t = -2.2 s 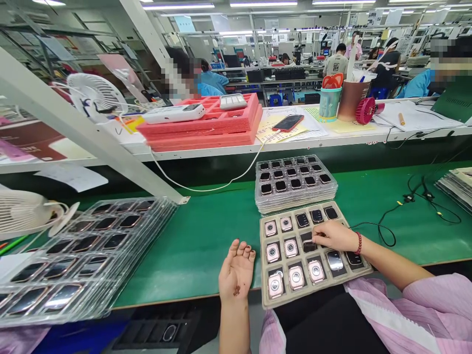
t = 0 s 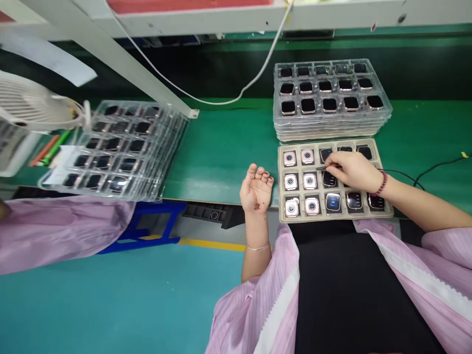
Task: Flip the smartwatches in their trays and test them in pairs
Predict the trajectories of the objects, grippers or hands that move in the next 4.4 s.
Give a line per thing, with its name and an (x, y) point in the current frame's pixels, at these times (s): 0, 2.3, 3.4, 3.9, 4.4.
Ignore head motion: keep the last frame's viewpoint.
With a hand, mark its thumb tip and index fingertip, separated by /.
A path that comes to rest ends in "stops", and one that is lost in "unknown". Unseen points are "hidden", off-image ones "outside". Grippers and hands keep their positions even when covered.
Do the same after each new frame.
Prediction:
black test cable: (420, 177) hidden (450, 172) (456, 173) (442, 175)
right hand: (329, 168)/(326, 170) (312, 173)/(319, 180) (312, 200)/(321, 203) (311, 204)/(324, 206) (297, 204)/(301, 200)

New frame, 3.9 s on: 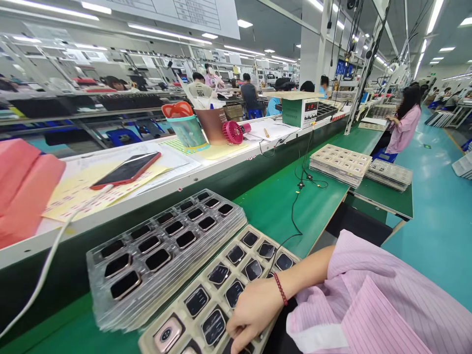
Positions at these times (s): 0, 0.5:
black test cable: (294, 208) (289, 216)
right hand: outside/(247, 337) outside

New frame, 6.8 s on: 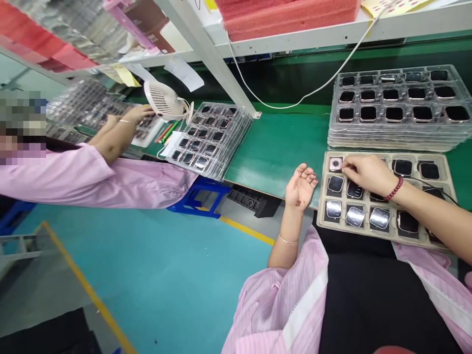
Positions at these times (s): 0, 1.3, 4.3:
beige compartment tray: (387, 197) (387, 197) outside
black test cable: (435, 187) (439, 181) outside
right hand: (344, 170)/(343, 172) (351, 159)/(351, 156) outside

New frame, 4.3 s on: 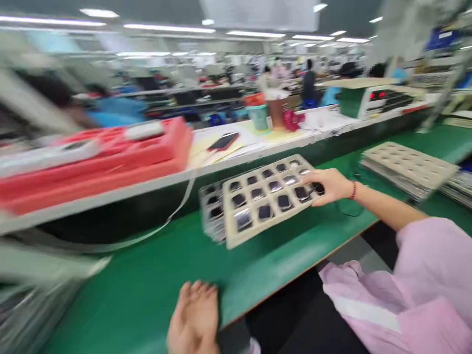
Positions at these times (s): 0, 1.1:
beige compartment tray: (271, 195) (243, 185)
right hand: (311, 206)/(303, 187) (272, 191)/(266, 181)

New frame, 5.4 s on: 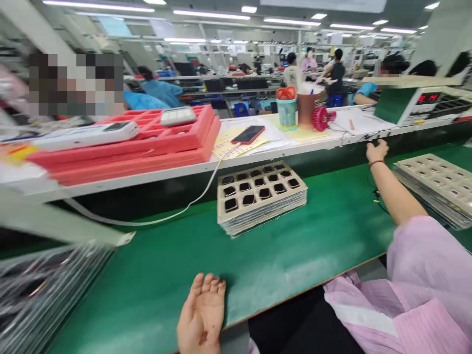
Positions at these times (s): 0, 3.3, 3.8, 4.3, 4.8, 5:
square smartwatch: (228, 180) (264, 192) (264, 197) (265, 200) (263, 201) (263, 196)
square smartwatch: (242, 176) (281, 189) (280, 192) (281, 194) (280, 195) (280, 191)
left hand: (197, 284)/(201, 274) (260, 193)/(265, 184) (265, 192)/(266, 188) (267, 196)/(267, 191) (266, 197)/(266, 193) (265, 192)/(265, 188)

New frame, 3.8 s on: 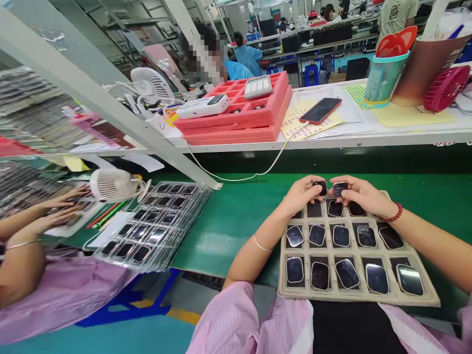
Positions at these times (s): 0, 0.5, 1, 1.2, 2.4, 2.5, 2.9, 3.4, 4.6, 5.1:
left hand: (324, 188)/(326, 182) (326, 193)/(326, 186) (324, 193)/(324, 187) (326, 189)/(326, 183) (321, 199)/(328, 184) (323, 200)/(327, 185) (328, 198)/(329, 186) (324, 189)/(329, 187) (330, 194)/(326, 191) (323, 200)/(326, 187)
right hand: (338, 194)/(329, 183) (336, 194)/(328, 187) (334, 195)/(329, 189) (335, 190)/(330, 185) (339, 201)/(336, 194) (338, 203)/(333, 193) (339, 203)/(330, 192) (341, 191)/(334, 191) (337, 196)/(329, 191) (341, 202)/(332, 188)

